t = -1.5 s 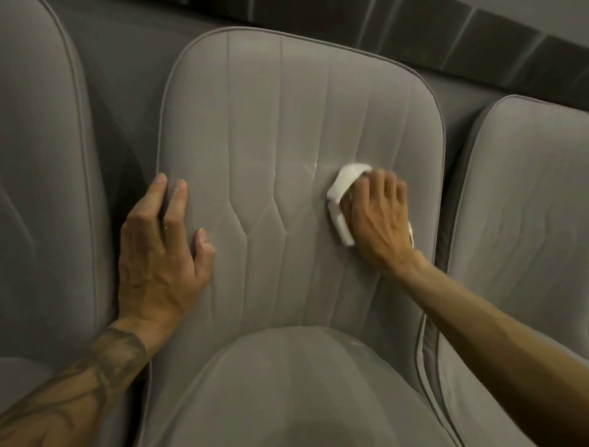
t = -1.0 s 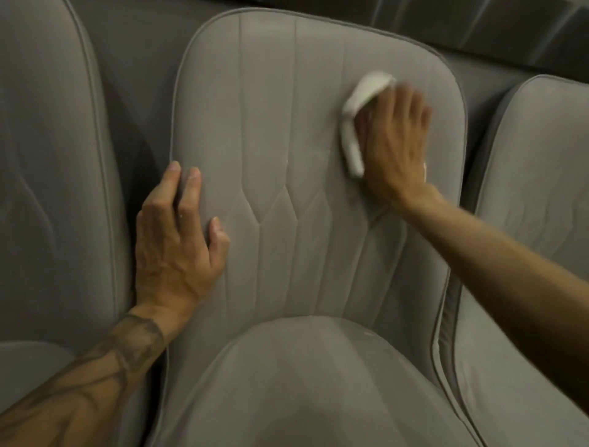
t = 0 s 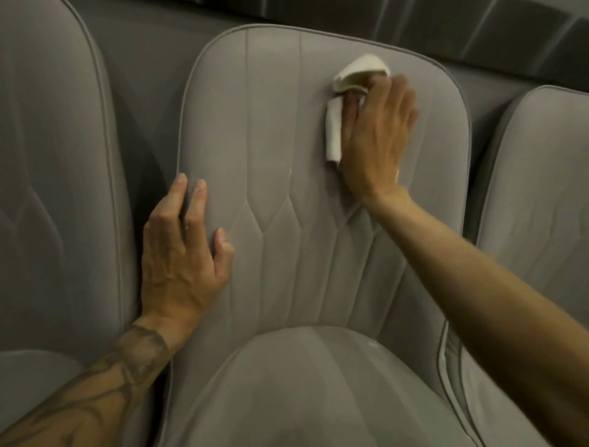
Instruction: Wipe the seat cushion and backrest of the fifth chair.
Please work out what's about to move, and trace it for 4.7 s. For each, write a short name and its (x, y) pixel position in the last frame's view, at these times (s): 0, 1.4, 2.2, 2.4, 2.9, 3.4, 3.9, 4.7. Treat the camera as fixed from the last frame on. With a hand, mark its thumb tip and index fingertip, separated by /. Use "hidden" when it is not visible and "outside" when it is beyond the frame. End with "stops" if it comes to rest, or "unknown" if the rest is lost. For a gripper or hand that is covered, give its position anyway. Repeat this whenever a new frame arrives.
white cleaning cloth: (341, 101) (325, 256) (298, 170) (280, 142) (246, 198) (236, 173) (207, 163) (185, 221)
left hand: (214, 225)/(190, 181) (217, 225)/(192, 181) (216, 226)/(191, 182) (216, 225)/(192, 183) (215, 224)/(192, 181) (215, 224)/(193, 183) (216, 224)/(190, 187) (163, 247)/(159, 212)
right hand: (359, 91)/(370, 94) (329, 251)/(335, 248) (309, 165)/(318, 159) (296, 141)/(308, 132) (257, 189)/(266, 187) (242, 158)/(256, 163) (217, 147)/(232, 147) (192, 217)/(208, 213)

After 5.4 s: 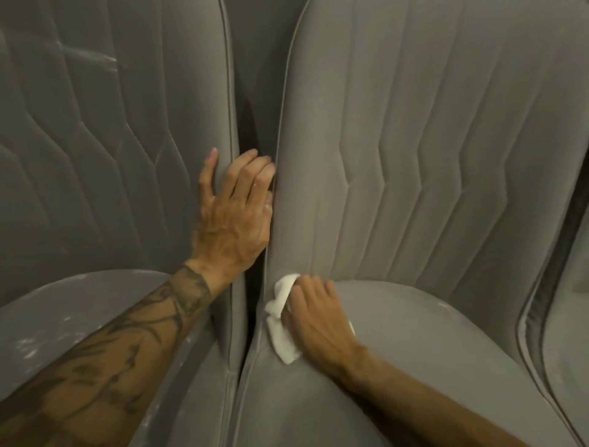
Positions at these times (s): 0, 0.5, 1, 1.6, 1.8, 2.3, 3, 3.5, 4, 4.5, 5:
white cleaning cloth: (281, 315) (290, 131) (298, 364) (382, 326) (446, 334) (423, 311) (285, 326) (275, 344) (196, 397) (132, 436) (115, 406)
left hand: (260, 190)/(264, 160) (260, 189)/(261, 159) (261, 188)/(262, 160) (263, 193)/(262, 165) (269, 212)/(266, 179) (271, 340)/(270, 303) (184, 439)/(188, 389) outside/(149, 409) outside/(92, 436) outside/(2, 399) outside
right hand: (280, 302)/(289, 297) (306, 123)/(317, 121) (294, 344)/(304, 334) (396, 320)/(400, 317) (457, 345)/(469, 350) (453, 314)/(440, 304) (298, 321)/(296, 307) (295, 338)/(287, 349) (219, 383)/(221, 378) outside/(153, 412) (108, 418)/(144, 378)

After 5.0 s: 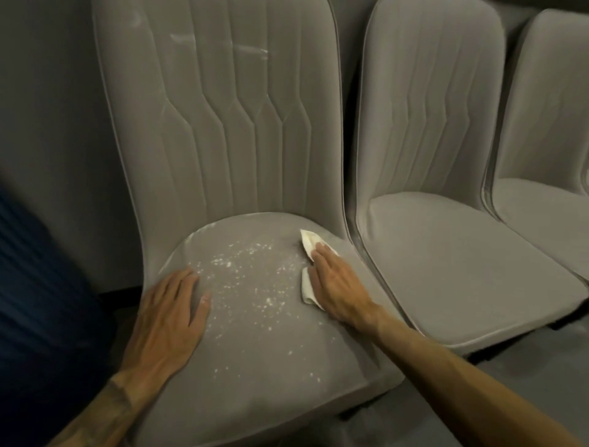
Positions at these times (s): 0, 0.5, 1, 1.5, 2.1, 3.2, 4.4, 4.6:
white cleaning cloth: (311, 267) (303, 257) (309, 253) (306, 257) (293, 246) (284, 225) (306, 240) (290, 278)
right hand: (317, 269)/(317, 252) (303, 250)/(304, 233) (313, 244)/(317, 241) (305, 226)/(315, 234) (297, 238)/(302, 239) (291, 222)/(297, 222) (312, 235)/(319, 234) (294, 274)/(299, 273)

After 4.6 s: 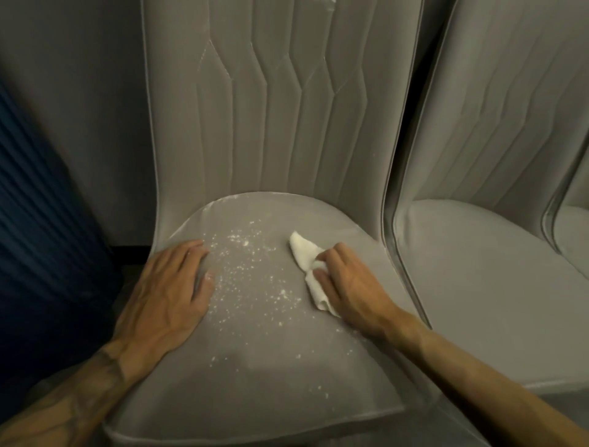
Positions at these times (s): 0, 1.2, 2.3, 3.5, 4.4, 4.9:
white cleaning cloth: (311, 272) (300, 331) (302, 247) (278, 207) (211, 232) (220, 233)
left hand: (208, 274)/(205, 258) (205, 276)/(203, 261) (206, 274)/(202, 259) (207, 270)/(206, 252) (209, 269)/(207, 251) (200, 269)/(193, 252)
right hand: (317, 269)/(321, 268) (307, 330)/(314, 339) (312, 250)/(318, 252) (287, 205)/(293, 205) (219, 228)/(223, 229) (228, 228)/(237, 229)

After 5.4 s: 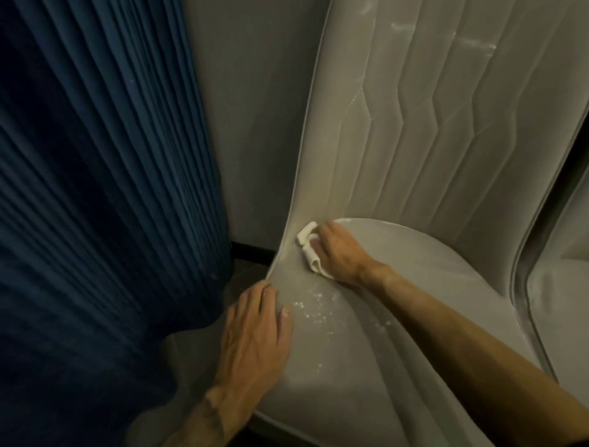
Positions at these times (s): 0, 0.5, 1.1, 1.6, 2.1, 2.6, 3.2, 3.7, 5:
white cleaning cloth: (310, 247) (303, 248) (309, 301) (342, 305) (405, 284) (413, 300) (346, 339) (368, 363) (328, 353)
left hand: (283, 306)/(276, 291) (278, 310)/(273, 297) (274, 313)/(271, 300) (277, 315)/(274, 302) (275, 312)/(274, 303) (275, 309)/(274, 302) (279, 313)/(274, 305) (278, 315)/(272, 306) (271, 313)/(271, 303)
right hand: (314, 237)/(320, 239) (308, 243)/(315, 247) (318, 294)/(325, 296) (352, 299)/(359, 300) (418, 279)/(425, 279) (431, 297)/(436, 300) (360, 338)/(363, 343) (385, 365)/(390, 369) (343, 351)/(348, 356)

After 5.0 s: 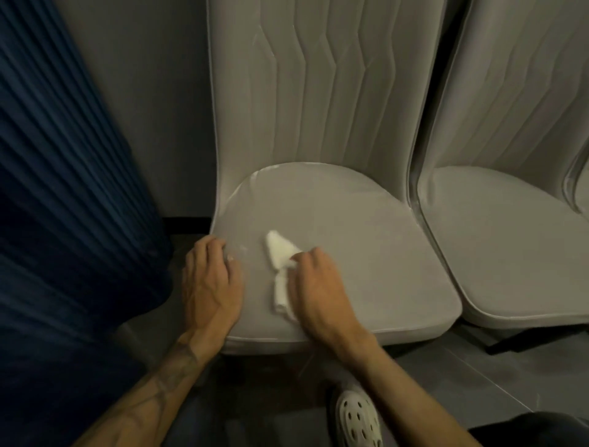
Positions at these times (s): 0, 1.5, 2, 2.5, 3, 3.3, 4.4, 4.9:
white cleaning cloth: (283, 274) (214, 295) (212, 313) (215, 296) (243, 324) (250, 323) (376, 284) (145, 360)
left hand: (226, 258)/(223, 251) (220, 222)/(223, 211) (226, 219)/(228, 211) stops
right hand: (294, 268)/(299, 272) (215, 283)/(226, 284) (213, 299)/(221, 297) (215, 281)/(229, 280) (251, 320)/(262, 319) (260, 320)/(268, 322) (394, 280)/(399, 289) (156, 324)/(163, 329)

